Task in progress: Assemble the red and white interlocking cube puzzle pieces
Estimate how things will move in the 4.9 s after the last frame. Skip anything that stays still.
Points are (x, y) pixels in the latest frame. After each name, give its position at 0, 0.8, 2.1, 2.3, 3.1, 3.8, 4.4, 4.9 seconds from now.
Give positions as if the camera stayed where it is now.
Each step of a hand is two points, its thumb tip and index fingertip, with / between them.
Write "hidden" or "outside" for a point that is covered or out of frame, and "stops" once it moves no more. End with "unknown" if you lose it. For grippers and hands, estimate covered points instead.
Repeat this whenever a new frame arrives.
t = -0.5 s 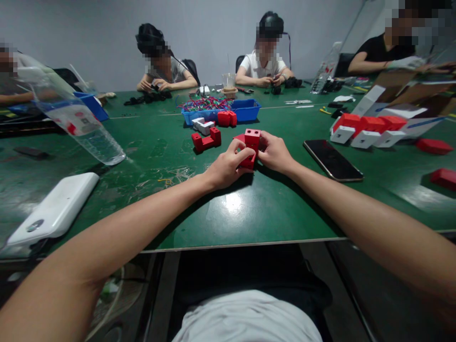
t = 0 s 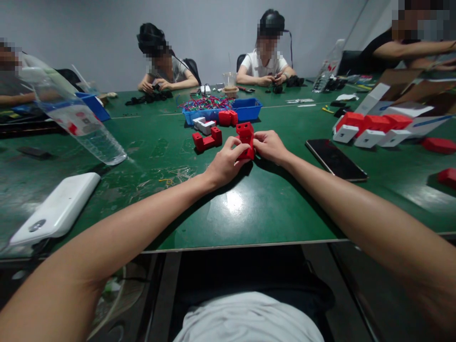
red interlocked puzzle assembly: (245, 142) (247, 148) (245, 150) (246, 150) (246, 150) (252, 145) (250, 153) (242, 147)
left hand: (247, 159)/(251, 152) (240, 142)/(237, 150) (242, 144)/(239, 157) (242, 144)/(239, 158) (243, 145)/(241, 160) (243, 143)/(241, 154) (249, 155)/(247, 139) (244, 147)/(233, 139)
right hand: (248, 141)/(247, 148) (244, 148)/(247, 154) (242, 150)/(244, 157) (241, 151)/(244, 157) (243, 150)/(244, 158) (248, 137)/(248, 144) (245, 146)/(247, 153) (250, 130)/(247, 145)

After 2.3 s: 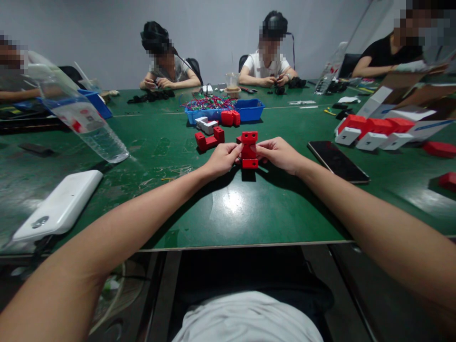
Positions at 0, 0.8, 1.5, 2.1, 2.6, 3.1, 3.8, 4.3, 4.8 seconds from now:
left hand: (246, 144)/(242, 158) (247, 146)/(245, 160) (246, 144)/(245, 154) (253, 156)/(251, 140) (247, 148)/(237, 140) (246, 150)/(235, 142) (252, 157)/(240, 139) (251, 150)/(238, 139) (254, 153)/(241, 133)
right hand: (246, 151)/(247, 157) (247, 150)/(248, 158) (252, 137)/(251, 145) (250, 147)/(251, 154) (255, 131)/(251, 145) (251, 143)/(251, 141) (253, 136)/(253, 141) (248, 152)/(250, 142) (250, 160)/(250, 147)

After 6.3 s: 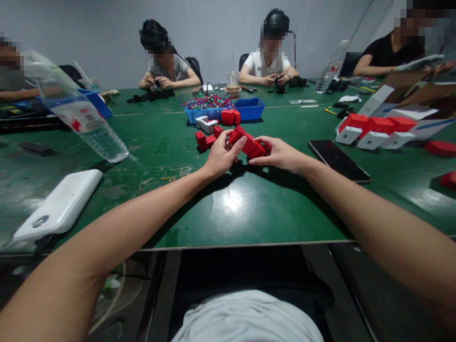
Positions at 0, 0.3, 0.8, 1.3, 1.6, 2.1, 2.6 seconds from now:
red interlocked puzzle assembly: (248, 144) (246, 144) (245, 145) (239, 147) stops
left hand: (248, 137)/(241, 135) (243, 131)/(239, 140) (240, 128)/(238, 143) (240, 136)/(236, 136) (241, 140)/(235, 138) (245, 147)/(235, 136) (250, 146)/(244, 141)
right hand: (249, 164)/(248, 147) (249, 164)/(249, 149) (246, 165)/(250, 149) (245, 163)/(246, 144) (251, 163)/(241, 147) (252, 164)/(243, 151) (252, 162)/(234, 152)

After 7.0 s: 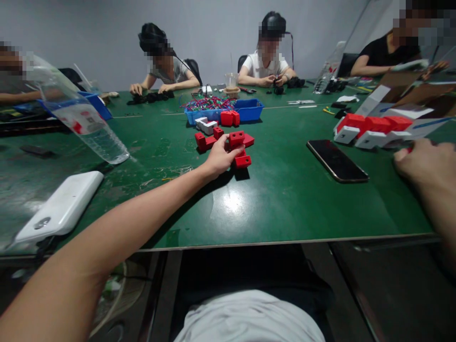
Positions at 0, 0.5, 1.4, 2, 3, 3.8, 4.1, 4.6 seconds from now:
long red notched puzzle piece: (411, 148) (390, 139) (385, 144) (313, 148) (272, 135) (260, 142) (258, 144) (263, 146)
red notched puzzle piece: hidden hidden hidden (302, 150) (262, 155) stops
right hand: (397, 150)/(415, 150) (376, 134)/(387, 126) (370, 143)/(379, 138) (305, 150)/(304, 138) (268, 132)/(276, 127) (252, 153)/(264, 144) (253, 156)/(261, 143) (255, 158)/(262, 142)

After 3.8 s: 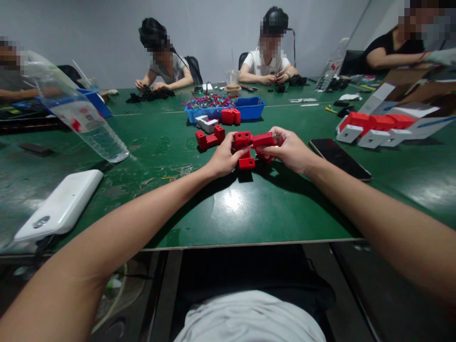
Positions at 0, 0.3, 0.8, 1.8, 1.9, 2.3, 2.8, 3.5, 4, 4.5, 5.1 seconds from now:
right hand: (255, 152)/(267, 142) (256, 154)/(265, 142) (258, 157)/(266, 141) (256, 153)/(265, 143) (256, 152)/(264, 143) (255, 147)/(258, 139) (256, 155)/(258, 133) (256, 157)/(262, 137) (258, 159)/(264, 138) (254, 158)/(260, 146) (253, 156)/(260, 146)

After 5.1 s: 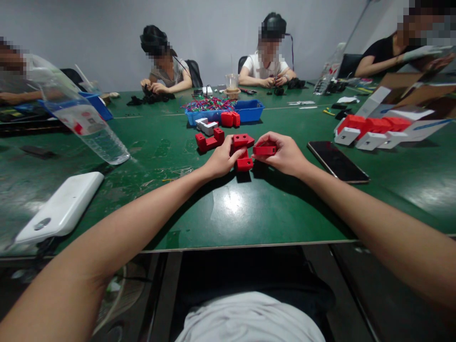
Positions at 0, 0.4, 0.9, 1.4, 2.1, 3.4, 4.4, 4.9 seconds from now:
long red notched puzzle piece: (264, 150) (266, 148) (268, 142) (261, 147) (255, 146) (254, 146) (267, 146) (263, 145)
right hand: (252, 159)/(258, 149) (250, 158)/(257, 149) (254, 153)/(260, 142) (254, 155)/(255, 146) (253, 156)/(262, 144) (254, 147)/(257, 144) (264, 141)/(264, 135) (259, 141)/(265, 135)

